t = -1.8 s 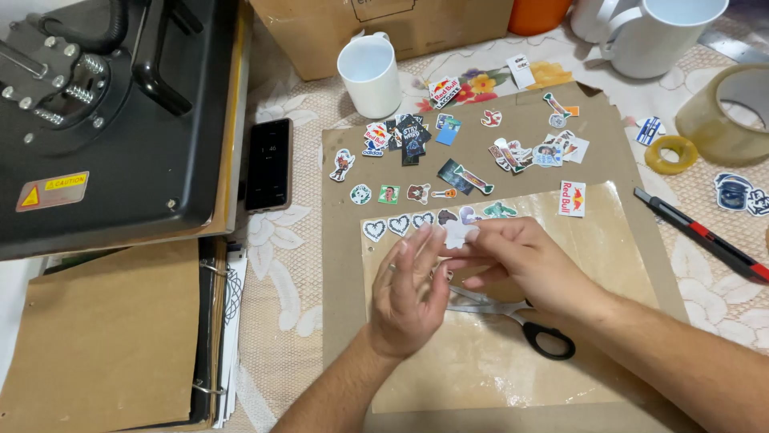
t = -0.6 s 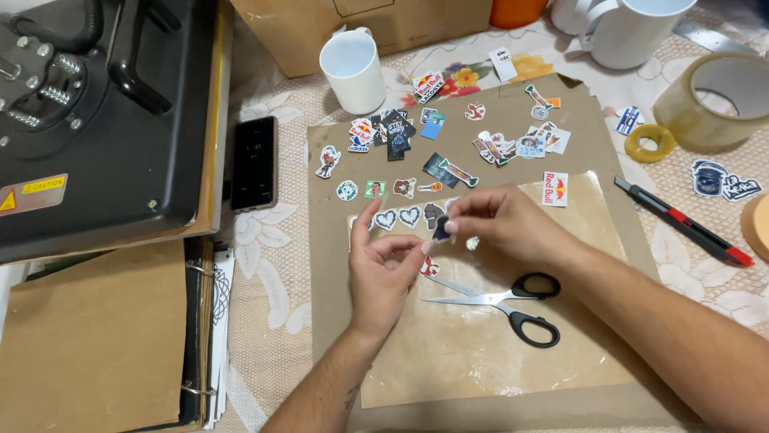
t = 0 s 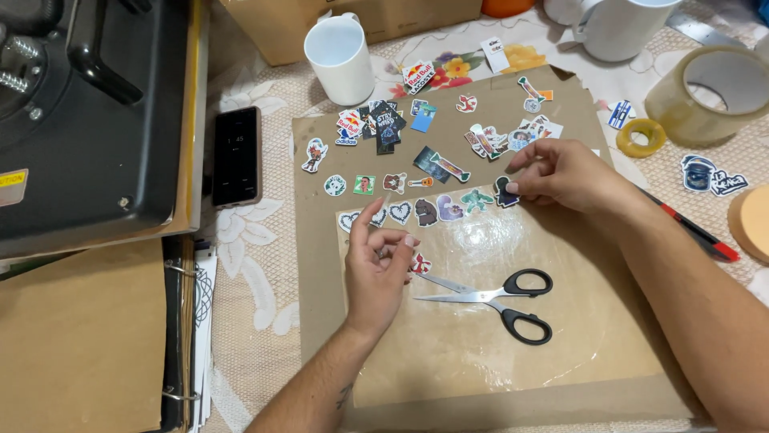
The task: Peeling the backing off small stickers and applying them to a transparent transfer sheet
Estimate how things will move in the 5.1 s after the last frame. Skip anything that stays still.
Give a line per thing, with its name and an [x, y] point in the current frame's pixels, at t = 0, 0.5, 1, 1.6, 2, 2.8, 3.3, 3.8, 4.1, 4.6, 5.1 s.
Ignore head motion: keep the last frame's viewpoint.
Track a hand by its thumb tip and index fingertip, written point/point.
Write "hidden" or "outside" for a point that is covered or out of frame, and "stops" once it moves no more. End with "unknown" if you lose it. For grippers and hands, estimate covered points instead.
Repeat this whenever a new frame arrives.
black-handled scissors: [488, 297] [488, 297] [488, 297] [488, 297] [488, 297] [473, 303] [471, 300] [456, 306] [454, 308] [512, 315] [493, 314]
dark purple figure sticker: [506, 192] [505, 195] [507, 195] [504, 197] [488, 203] stops
left hand: [407, 241]/[379, 203] [408, 242]/[380, 203] [409, 242]/[382, 204] [410, 243]/[392, 209] [399, 233]/[404, 216] [395, 383]/[356, 272] [366, 326]/[368, 317] [360, 323]/[366, 313] [348, 316]/[310, 282] [393, 302]/[375, 283] [437, 287]/[407, 259]
right hand: [513, 192]/[511, 171] [512, 195]/[518, 173] [514, 201]/[517, 179] [510, 203]/[512, 177] [534, 225]/[525, 214] [500, 310]/[480, 277] [506, 330]/[479, 299] [473, 332]/[455, 302] [471, 324]/[456, 297] [509, 378]/[510, 321] [476, 366]/[481, 324]

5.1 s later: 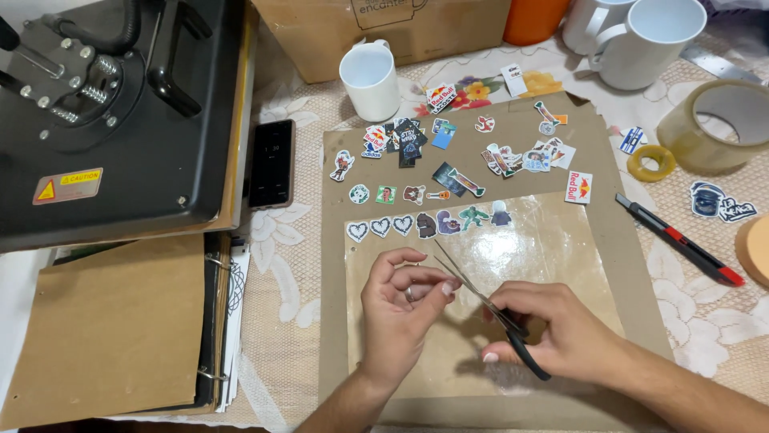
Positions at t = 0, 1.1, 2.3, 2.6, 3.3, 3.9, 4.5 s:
black-handled scissors: [500, 315] [485, 306] [509, 336] stops
red and white figure sticker: [421, 272] [421, 272] [416, 280] [417, 281] [473, 299] [479, 306] [471, 307]
left hand: [450, 287]/[424, 261] [452, 292]/[448, 286] [356, 251]/[308, 223] [364, 254]/[319, 223] [436, 324]/[438, 350] [459, 305]/[431, 342] [450, 314]/[384, 293]
right hand: [482, 361]/[488, 325] [491, 313]/[495, 303] [429, 286]/[418, 278] [429, 285]/[416, 274] [502, 303]/[488, 303] [500, 311]/[489, 307] [478, 305]/[479, 299]

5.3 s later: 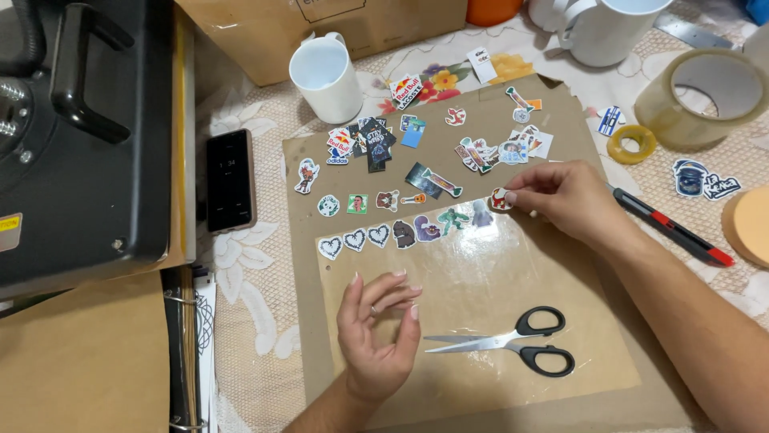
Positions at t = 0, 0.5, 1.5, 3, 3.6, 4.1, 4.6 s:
left hand: [410, 313]/[357, 279] [405, 306]/[358, 268] [408, 296]/[407, 276] [434, 297]/[434, 291] [433, 300]/[437, 297] [409, 287]/[415, 274] [407, 286]/[411, 280]
right hand: [507, 195]/[506, 197] [504, 203]/[504, 201] [495, 203]/[508, 194] [455, 297]/[441, 298] [447, 294]/[441, 304] [503, 366]/[484, 337] [549, 364]/[516, 335]

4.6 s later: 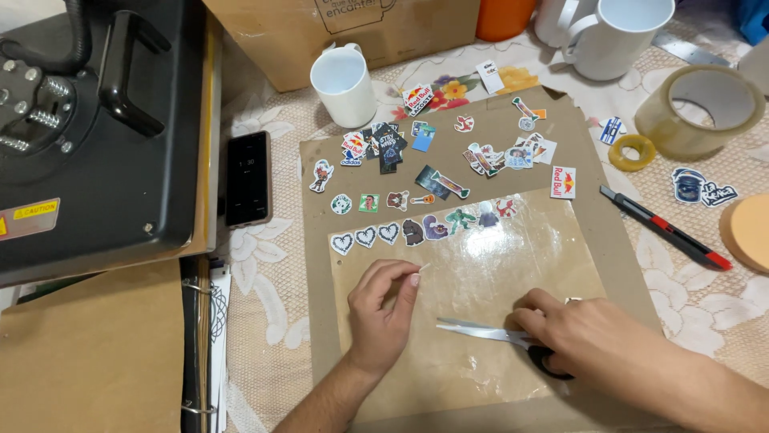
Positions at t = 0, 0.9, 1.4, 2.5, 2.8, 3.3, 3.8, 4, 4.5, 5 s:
black-handled scissors: [517, 338] [466, 322] [458, 317] [474, 322] [481, 332] stops
red and white figure sticker: [464, 124] [464, 124] [464, 124] [464, 124] [464, 124] [457, 125] [443, 85] [456, 233] [450, 323] [451, 321]
left hand: [414, 274]/[418, 269] [420, 281]/[427, 275] [423, 281]/[429, 280] [424, 286]/[412, 269] [399, 280]/[399, 260] [388, 282]/[381, 259] [388, 282]/[373, 256] [416, 298]/[380, 264] [443, 318]/[413, 323] [434, 317]/[419, 305]
right hand: [550, 359]/[518, 330] [446, 365]/[472, 345] [437, 349]/[458, 341] [485, 338]/[480, 320] [514, 358]/[497, 339] [457, 137]/[462, 107] [443, 88]/[450, 85] [470, 226]/[472, 229] [470, 324]/[460, 318] [463, 320]/[461, 313]

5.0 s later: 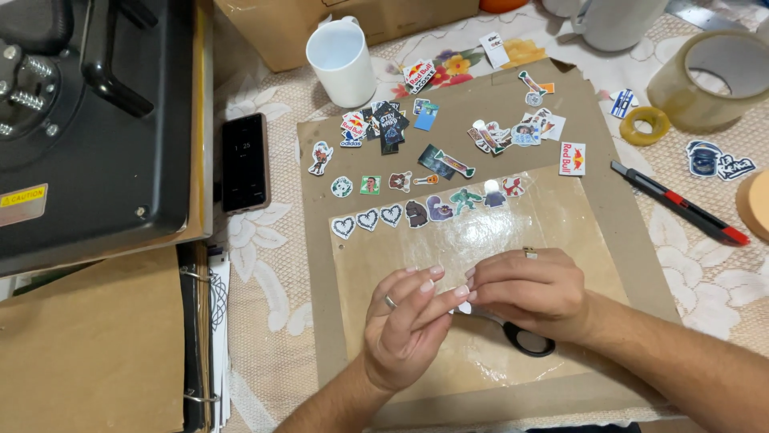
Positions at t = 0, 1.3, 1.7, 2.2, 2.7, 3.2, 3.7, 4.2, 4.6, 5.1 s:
red and white figure sticker: [464, 304] [533, 179] [530, 179] [530, 178] [529, 177] [528, 184] stops
left hand: [444, 301]/[429, 289] [451, 293]/[410, 237] [454, 294]/[412, 239] [453, 293]/[412, 238] [448, 282]/[457, 257] [447, 286]/[461, 260] [449, 284]/[459, 262] [452, 287]/[461, 266] [452, 287]/[460, 263] [440, 281]/[443, 245]
right hand: [476, 303]/[473, 297] [539, 180]/[548, 160] [537, 183]/[546, 159] [537, 184]/[543, 155] [537, 173]/[542, 160] [476, 284]/[467, 274] [485, 276]/[470, 262] [485, 274]/[470, 260] [485, 272]/[468, 260] [492, 278]/[474, 259]

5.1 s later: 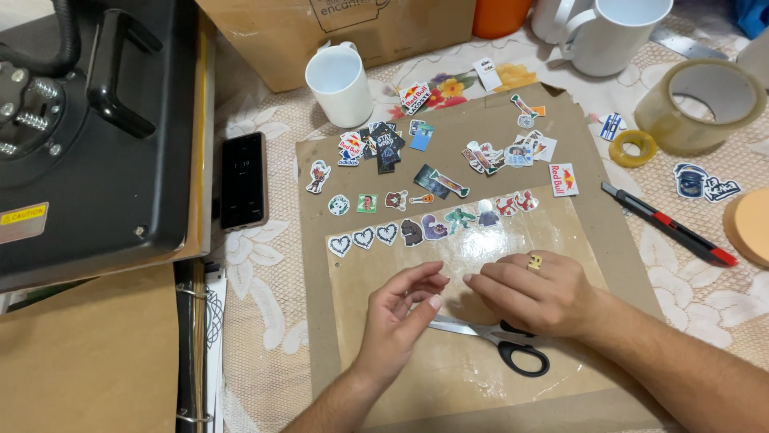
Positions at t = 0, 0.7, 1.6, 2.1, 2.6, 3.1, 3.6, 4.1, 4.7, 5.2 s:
brown bear sticker: [395, 201] [395, 201] [397, 194] [547, 183] [560, 189] [539, 209] [537, 207] [501, 344] stops
left hand: [438, 301]/[441, 264] [431, 291]/[442, 285] [426, 289]/[437, 282] [465, 324]/[460, 273] [460, 386]/[452, 287] [462, 385]/[454, 289] [464, 377]/[453, 289] [481, 352]/[486, 341] [493, 353]/[495, 343] [489, 358]/[492, 350]
right hand: [489, 298]/[471, 279] [407, 206]/[397, 173] [401, 204]/[381, 168] [551, 187]/[551, 155] [560, 193]/[577, 165] [553, 212]/[561, 185] [549, 207]/[573, 183] [515, 347]/[516, 343] [515, 330]/[501, 338] [515, 342]/[519, 332]

